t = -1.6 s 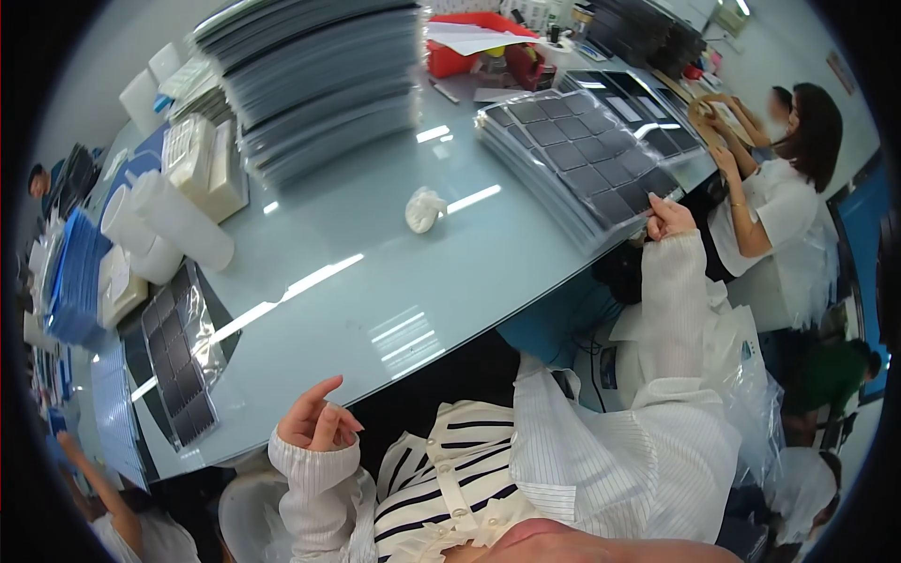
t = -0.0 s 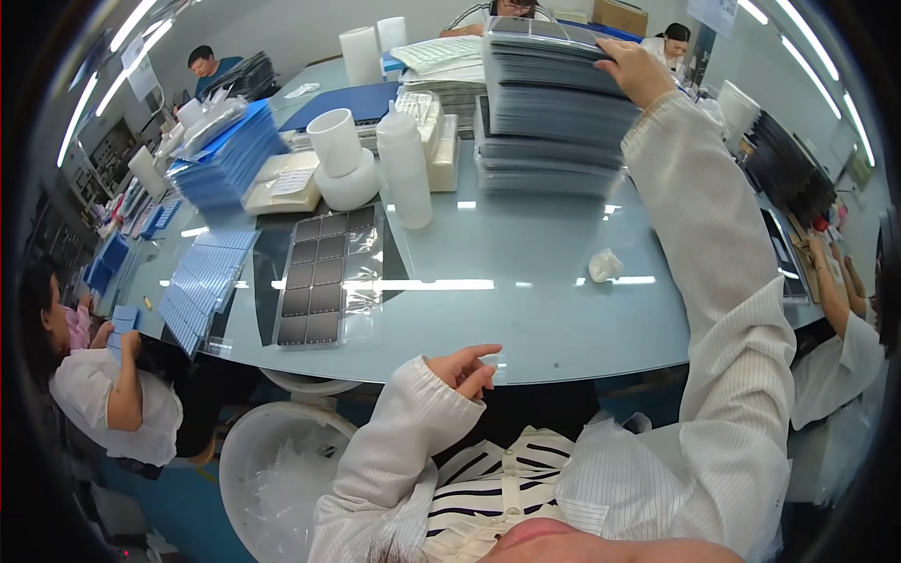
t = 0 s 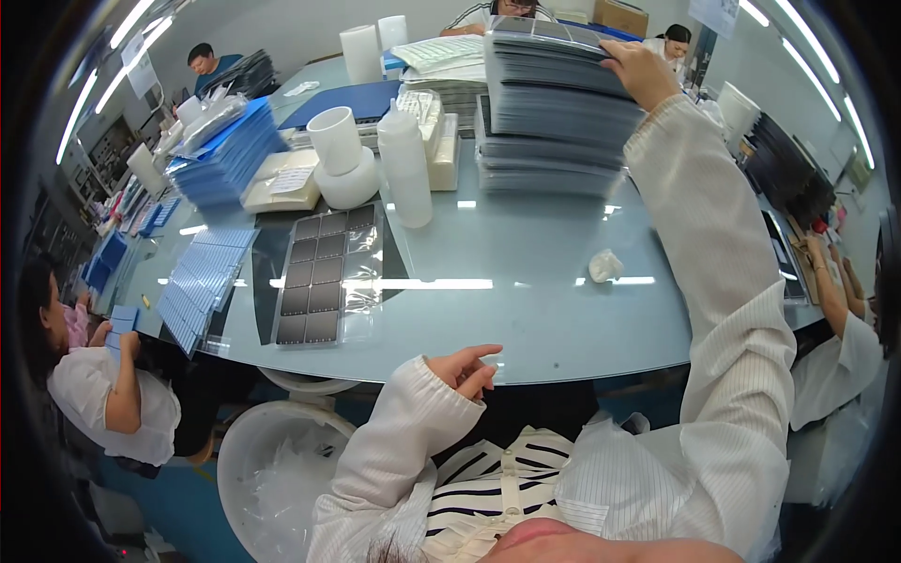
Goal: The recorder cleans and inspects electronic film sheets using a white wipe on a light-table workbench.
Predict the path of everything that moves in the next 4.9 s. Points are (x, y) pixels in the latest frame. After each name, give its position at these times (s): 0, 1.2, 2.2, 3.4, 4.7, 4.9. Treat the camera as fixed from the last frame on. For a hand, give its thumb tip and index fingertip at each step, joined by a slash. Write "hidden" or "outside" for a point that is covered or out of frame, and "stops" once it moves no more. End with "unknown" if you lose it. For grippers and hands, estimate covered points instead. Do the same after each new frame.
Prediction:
clear film sheet with full grid of black panels: (549, 31) (500, 362) (557, 376) (516, 381) (502, 379) (503, 378)
left hand: (489, 369)/(498, 350) (425, 380)/(434, 354) (492, 400)/(448, 326) (443, 391)/(394, 328) (426, 385)/(373, 320) (425, 385)/(374, 323)
right hand: (600, 61)/(602, 39) (593, 324)/(592, 301) unknown

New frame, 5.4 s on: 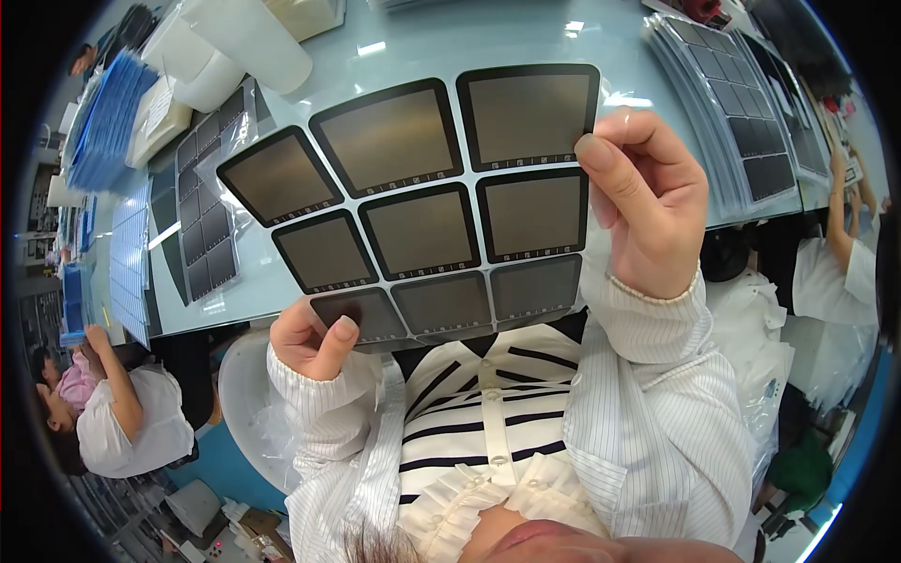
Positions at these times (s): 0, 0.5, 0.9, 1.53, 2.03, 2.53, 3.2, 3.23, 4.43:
clear film sheet with full grid of black panels: (429, 267) (428, 275) (479, 276) (517, 278) (520, 238) (484, 237) (402, 238) (400, 238) (481, 164)
left hand: (350, 322)/(333, 341) (337, 314)/(340, 314) (379, 323)/(377, 312) (424, 332)/(422, 314) (413, 334)/(419, 329) (373, 326)/(386, 333) (295, 328)/(318, 315) (291, 325)/(315, 311) (345, 324)/(360, 336)
right hand: (588, 146)/(589, 139) (594, 158)/(590, 143) (636, 167)/(630, 155) (663, 165)/(655, 153) (712, 103)/(693, 74) (692, 97)/(669, 69) (622, 59)/(583, 36) (621, 56)/(582, 32) (725, 37)/outside

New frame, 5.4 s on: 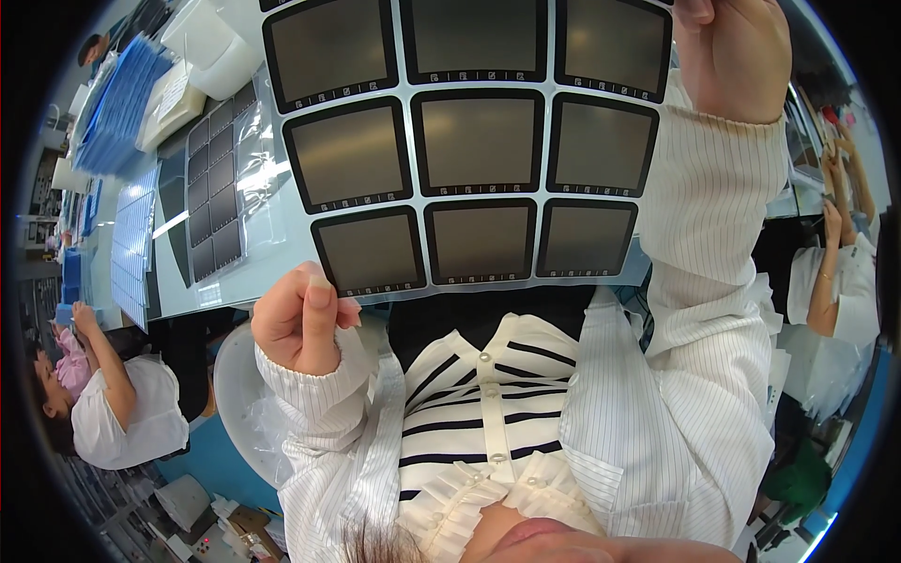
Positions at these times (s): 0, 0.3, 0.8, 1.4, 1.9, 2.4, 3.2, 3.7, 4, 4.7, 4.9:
clear film sheet with full grid of black panels: (473, 56) (485, 57) (464, 123) (471, 177) (462, 212) (442, 213) (438, 192) (423, 150) (418, 147) (417, 140) (417, 140)
crumpled white wipe: (575, 79) (575, 79) (575, 79) (575, 79) (575, 79) (575, 79) (575, 79) (575, 79) (575, 79) (578, 86) (495, 160)
small black-bordered film panel: (586, 239) (591, 237) (567, 266) (573, 299) (560, 341) (534, 341) (535, 316) (509, 246) (487, 237) stops
left hand: (317, 277)/(335, 311) (324, 278)/(340, 314) (351, 295)/(339, 226) (359, 306)/(358, 262) (357, 345)/(347, 275) (339, 337)/(333, 275) (328, 317)/(323, 255) (325, 260)/(315, 209) (331, 246)/(319, 205) (327, 236)/(325, 206) (328, 236)/(328, 207)

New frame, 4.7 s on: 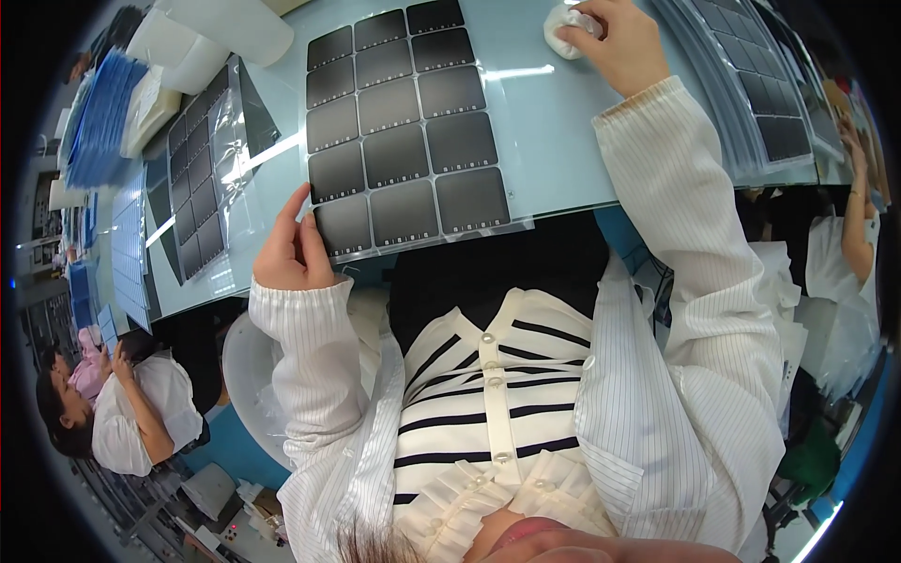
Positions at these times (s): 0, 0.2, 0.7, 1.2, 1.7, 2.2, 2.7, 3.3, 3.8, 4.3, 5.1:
crumpled white wipe: (567, 31) (471, 117) (450, 159) (437, 165) (486, 107) (485, 108) (431, 76) (419, 118) (439, 89) (474, 88) (479, 119)
right hand: (567, 30)/(571, 12) (495, 127)/(481, 89) (471, 162)/(463, 137) (457, 159)/(453, 134) (484, 111)/(491, 90) (490, 117)/(494, 98) (453, 106)/(433, 81) (461, 118)/(432, 99) (476, 95)/(455, 79) (496, 98)/(483, 72) (477, 156)/(469, 128)

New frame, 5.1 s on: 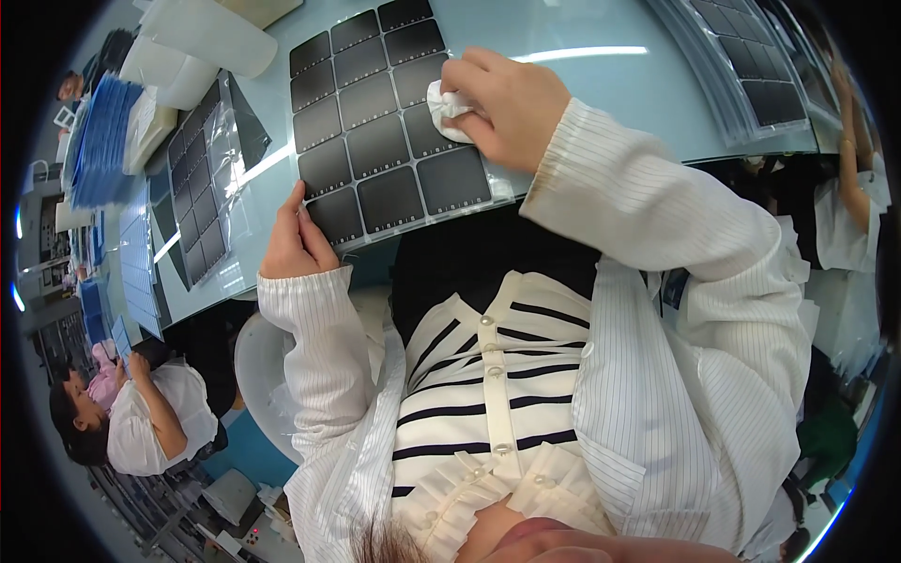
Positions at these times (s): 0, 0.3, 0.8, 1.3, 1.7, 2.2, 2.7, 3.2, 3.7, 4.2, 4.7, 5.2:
clear film sheet with full grid of black panels: (369, 103) (369, 103) (369, 103) (368, 110) (363, 104) (361, 106) (393, 112) (387, 113) stops
crumpled white wipe: (449, 110) (481, 83) (568, 40) stops
clear film sheet partly filled with black panels: (201, 177) (201, 177) (201, 177) (201, 177) (201, 177) (201, 177) (201, 177) (201, 177) (201, 177) (202, 186) (200, 191) (190, 229)
small black-bordered film panel: (453, 180) (453, 180) (453, 180) (453, 185) (446, 179) (410, 183) (295, 233) hidden hidden hidden hidden hidden
small black-bordered film panel: (213, 243) (213, 243) (213, 243) (213, 243) (213, 243) (213, 243) (213, 243) (213, 243) (213, 243) (213, 248) (208, 249) (204, 278)
left hand: (300, 213)/(298, 189) (299, 211)/(296, 185) (301, 222)/(297, 194) (302, 226)/(299, 198) (397, 234)/(377, 212) (411, 197)/(401, 216) (294, 238)/(308, 254) (289, 263)/(297, 269) (216, 299)/(216, 299) (216, 262)/(183, 264) (220, 265)/(201, 261) (200, 282)/(207, 267)
right hand: (454, 146)/(442, 120) (489, 86)/(481, 63) (588, 115)/(584, 74) (514, 194)/(501, 139) (485, 177)/(472, 104) (467, 179)/(442, 109) (528, 179)/(507, 118) (506, 174)/(475, 144) (498, 173)/(480, 136) (530, 178)/(514, 115) (352, 241)/(299, 196) (261, 284)/(213, 242)

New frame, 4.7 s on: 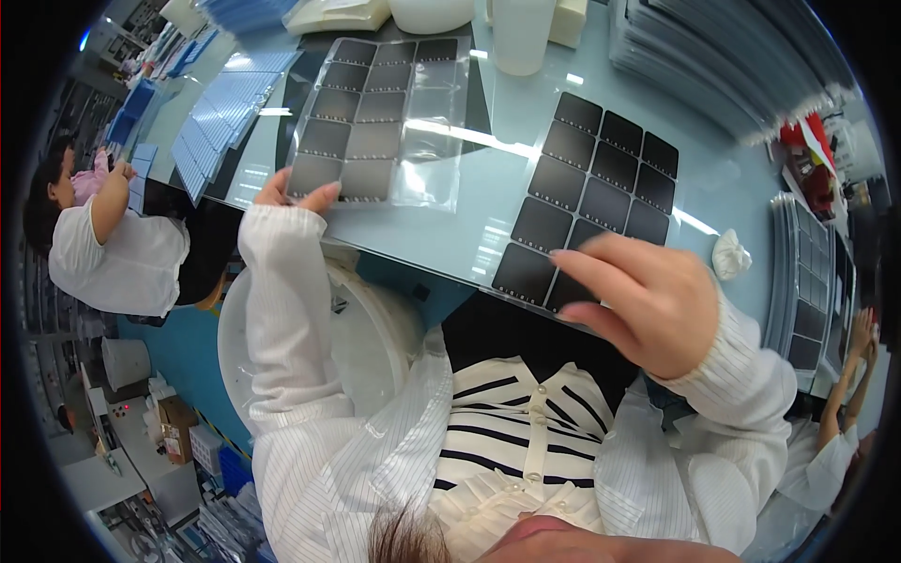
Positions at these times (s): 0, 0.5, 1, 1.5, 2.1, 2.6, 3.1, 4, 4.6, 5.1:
clear film sheet with full grid of black panels: (604, 205) (604, 205) (604, 205) (604, 205) (604, 205) (604, 205) (604, 205) (581, 262) (566, 280) (564, 283)
clear film sheet partly filled with black panels: (381, 113) (404, 160) (437, 168) (404, 170) (352, 114) (398, 115) stops
small black-bordered film panel: (366, 179) (423, 237) (448, 244) (591, 108) (635, 325) (606, 310) (606, 311) (615, 368) (606, 386) hidden
left hand: (334, 191)/(308, 168) (360, 214)/(362, 199) (386, 214)/(386, 199) (329, 198)/(331, 191) (274, 179)/(248, 162) (459, 242)/(475, 232) (502, 274)/(513, 248) (482, 364)/(497, 328) (483, 372)/(491, 329) (510, 282)/(530, 228)
right hand: (577, 315)/(572, 253) (426, 269)/(415, 193) (441, 275)/(442, 210) (596, 127)/(580, 78) (622, 347)/(649, 291) (606, 336)/(619, 318) (602, 342)/(617, 320) (562, 391)/(550, 385) (574, 398)/(561, 396) (630, 437)/(625, 410)

